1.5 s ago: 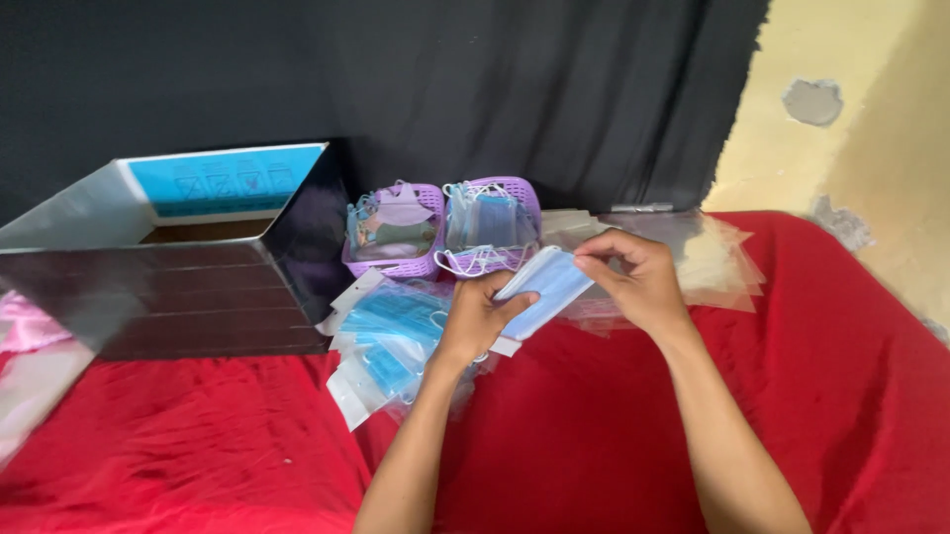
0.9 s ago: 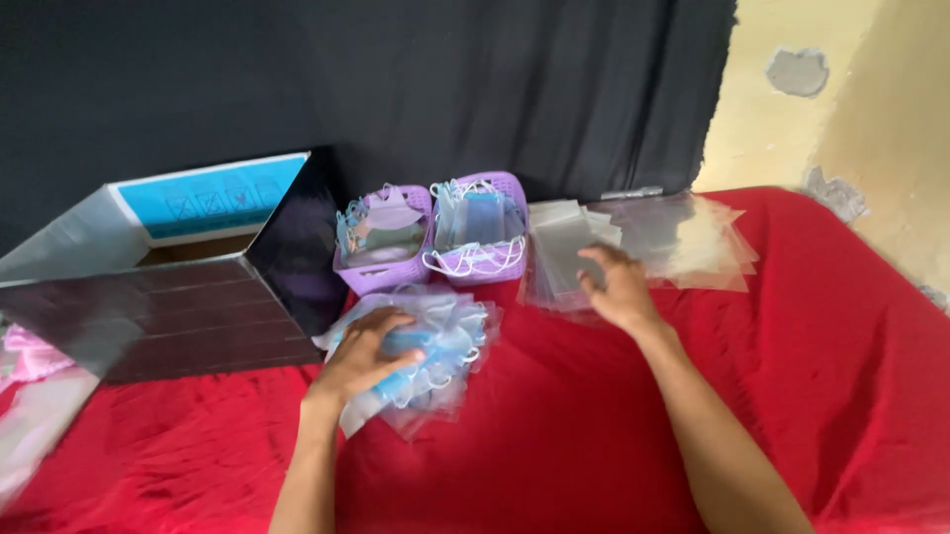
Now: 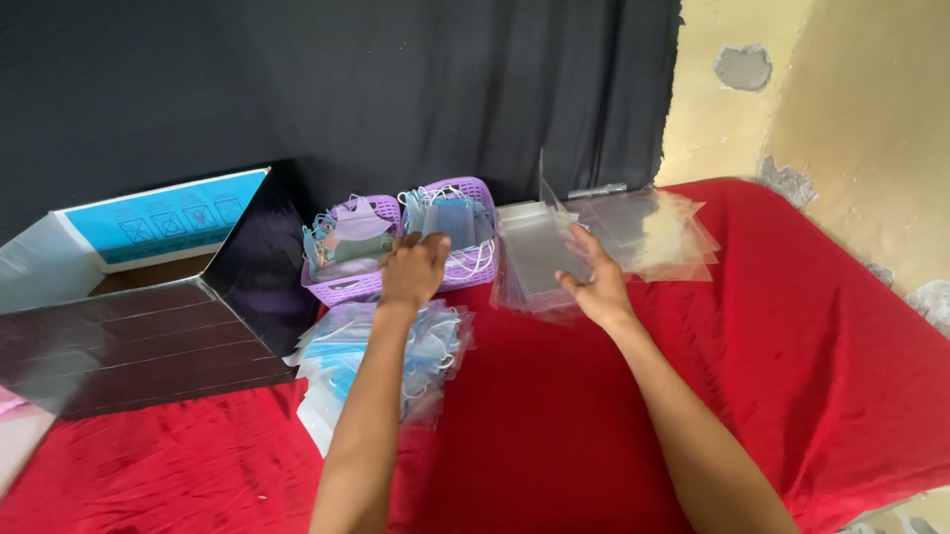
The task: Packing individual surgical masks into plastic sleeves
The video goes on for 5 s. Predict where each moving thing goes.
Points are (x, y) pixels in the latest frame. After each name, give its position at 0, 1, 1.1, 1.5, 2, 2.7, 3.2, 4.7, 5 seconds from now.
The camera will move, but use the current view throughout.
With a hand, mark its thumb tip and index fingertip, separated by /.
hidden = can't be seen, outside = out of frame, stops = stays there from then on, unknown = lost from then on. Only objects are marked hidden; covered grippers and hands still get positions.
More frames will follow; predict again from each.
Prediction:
pale blue surgical mask: (453, 224) (481, 168) (535, 203) (645, 258) (631, 271) (560, 230) (577, 266) (595, 328) (592, 330)
clear plastic sleeve: (563, 223) (578, 313) (578, 313) (564, 311) (516, 296) (498, 280) (507, 305) (512, 325) (513, 325)
left hand: (456, 240)/(447, 241) (470, 211)/(473, 215) (498, 225)/(500, 227) (578, 316)/(559, 278) (499, 251)/(506, 263) (488, 251)/(490, 249) (516, 269)/(515, 268) (532, 300)/(540, 292) (533, 296)/(540, 291)
right hand: (557, 278)/(573, 224) (594, 257)/(598, 241) (603, 274)/(561, 239) (647, 233)/(654, 228) (622, 242)/(629, 244) (568, 219)/(561, 222) (588, 261)/(582, 264) (573, 321)/(589, 322) (572, 321)/(583, 320)

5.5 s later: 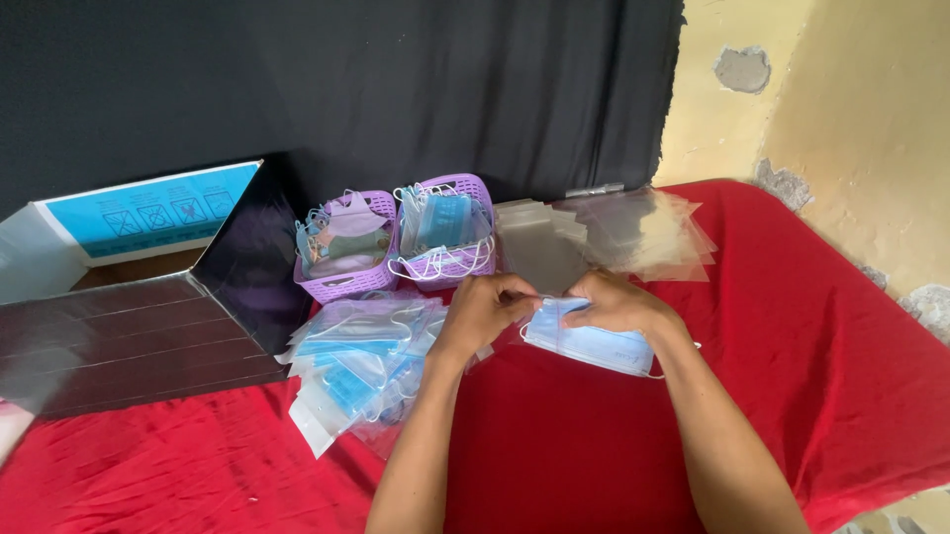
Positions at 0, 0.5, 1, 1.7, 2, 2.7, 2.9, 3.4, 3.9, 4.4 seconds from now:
pale blue surgical mask: (588, 337) (588, 336) (585, 335) (569, 308) (548, 294) (564, 233) (563, 229) (537, 247) (529, 272) (520, 291)
clear plastic sleeve: (512, 326) (511, 328) (512, 326) (507, 315) (506, 311) (525, 287) (530, 289) (519, 284) (519, 293) (515, 300)
left hand: (537, 304)/(542, 298) (531, 300)/(542, 296) (532, 297)/(542, 295) (520, 290)/(526, 285) (518, 283)/(524, 278) (511, 252)/(509, 245) (519, 259)/(519, 260) (506, 251)/(505, 249) (515, 255)/(512, 251) (520, 257)/(517, 255)
right hand: (562, 320)/(575, 321) (563, 321)/(582, 326) (555, 321)/(577, 324) (583, 304)/(578, 295) (577, 288)/(568, 271) (590, 217)/(595, 200) (588, 210)/(596, 199) (555, 235)/(554, 232) (564, 226)/(559, 228) (555, 258)/(545, 257)

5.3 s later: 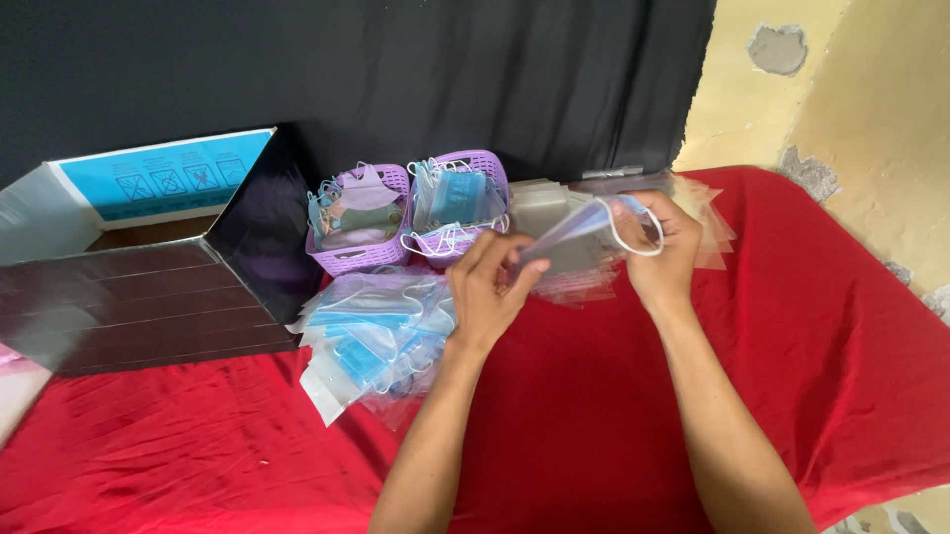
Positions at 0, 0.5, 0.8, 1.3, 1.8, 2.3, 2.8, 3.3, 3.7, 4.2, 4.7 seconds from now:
pale blue surgical mask: (572, 230) (551, 259) (554, 264) (551, 272) (547, 280) (543, 263) (550, 274) (559, 275) (559, 276) (552, 271) (542, 271)
clear plastic sleeve: (557, 249) (544, 271) (546, 278) (544, 282) (540, 289) (539, 273) (545, 281) (555, 281) (556, 278) (551, 275) (543, 276)
left hand: (546, 260)/(531, 245) (540, 250)/(540, 267) (546, 251)/(541, 274) (548, 259)/(548, 276) (554, 262)/(553, 271) (534, 252)/(534, 260) (542, 259)/(547, 260) stops
right hand: (615, 204)/(615, 207) (587, 217)/(585, 223) (572, 233)/(581, 226) (574, 230)/(584, 232) (577, 241)/(578, 245) (622, 205)/(603, 228) (607, 216)/(598, 217) (585, 267)/(581, 264) (581, 259)/(582, 251) (582, 251)/(576, 244) (569, 276)/(565, 265)

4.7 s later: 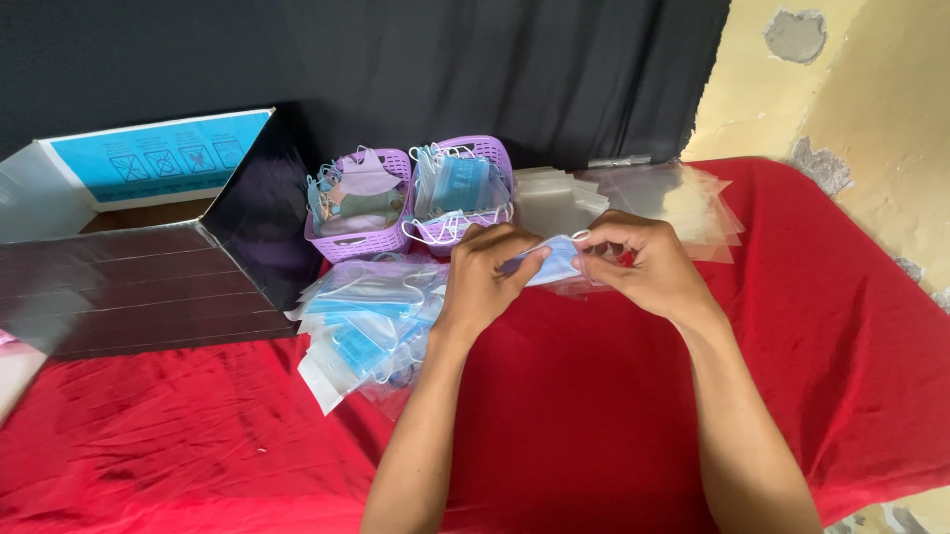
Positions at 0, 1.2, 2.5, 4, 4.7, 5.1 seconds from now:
pale blue surgical mask: (549, 261) (545, 259) (541, 249) (533, 249) stops
clear plastic sleeve: (551, 266) (546, 263) (542, 260) (537, 256) (529, 251) (530, 253)
left hand: (544, 248)/(551, 249) (557, 257)/(545, 245) (546, 246)/(535, 237) (523, 231)/(533, 218) (519, 229)/(527, 205) (529, 240)/(537, 212)
right hand: (577, 266)/(574, 255) (578, 246)/(569, 242) (564, 256)/(563, 237) (562, 275)/(555, 263) (537, 274)/(568, 281) (538, 269)/(571, 278)

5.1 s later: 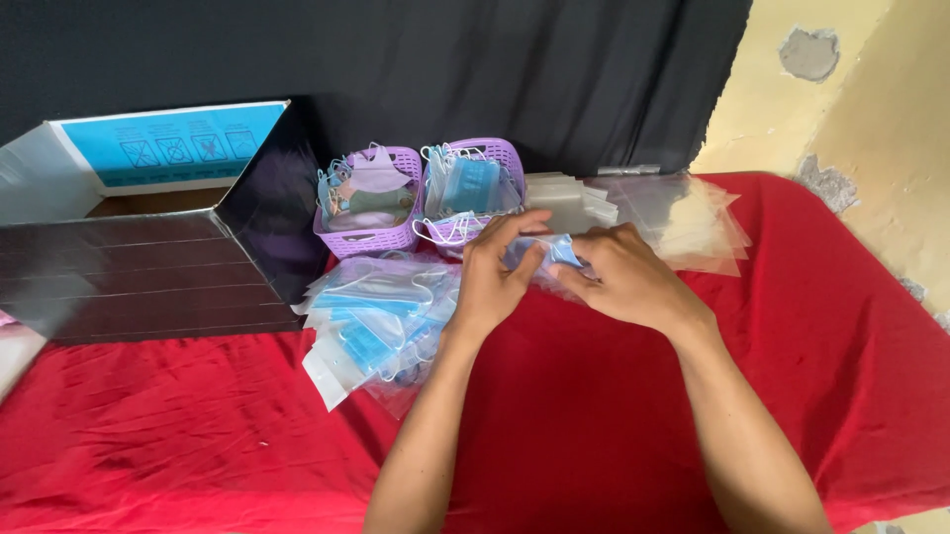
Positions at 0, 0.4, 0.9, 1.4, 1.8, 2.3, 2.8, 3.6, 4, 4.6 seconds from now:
pale blue surgical mask: (545, 254) (553, 272) (545, 270) (535, 292) (535, 292) (530, 327) (530, 267) (421, 322) (421, 322) hidden
clear plastic sleeve: (545, 258) (553, 275) (545, 271) (535, 292) (535, 292) (530, 324) (530, 270) (421, 322) (421, 322) hidden
left hand: (544, 245)/(554, 218) (572, 270)/(583, 248) (542, 232)/(553, 225) (542, 234)/(552, 219) (557, 258)/(555, 231) (562, 301)/(554, 287) (521, 230)/(516, 228) (433, 300)/(429, 285) (439, 242)/(426, 254) (468, 183)/(449, 204)
right hand: (552, 275)/(585, 285) (567, 290)/(602, 306) (575, 251)/(574, 248) (568, 272)/(572, 278) (564, 294)/(580, 294) (570, 297)/(585, 308) (580, 269)/(577, 227) (584, 284)/(574, 264) (568, 282)/(569, 263) (592, 266)/(586, 251)

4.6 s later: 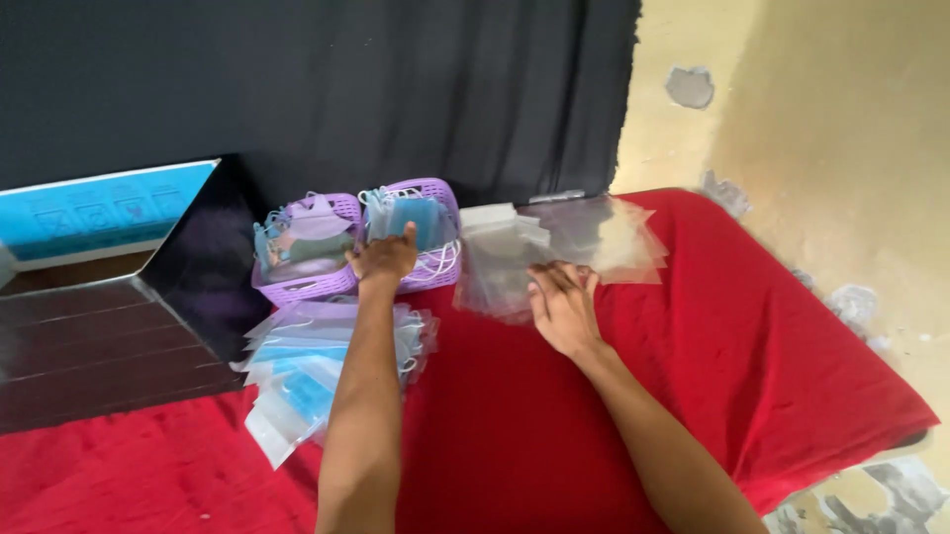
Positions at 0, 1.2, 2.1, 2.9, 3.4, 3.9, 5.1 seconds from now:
bright blue surgical mask: (408, 223) (569, 259) (532, 307) (509, 324) (510, 322) (535, 309) (524, 317)
clear plastic sleeve: (502, 267) (496, 306) (483, 325) (476, 327) (461, 276) (442, 284) (415, 261)
left hand: (409, 221)/(394, 243) (501, 296)/(469, 272) (486, 290)/(486, 277) (457, 269)/(459, 267) (466, 280)/(475, 272) (410, 266)/(417, 258) (430, 272)/(413, 266)
right hand: (532, 287)/(526, 273) (559, 261)/(568, 255) (546, 283)/(542, 281) (508, 306)/(504, 305) (508, 300)/(505, 305) (537, 280)/(530, 280) (520, 284)/(522, 301)

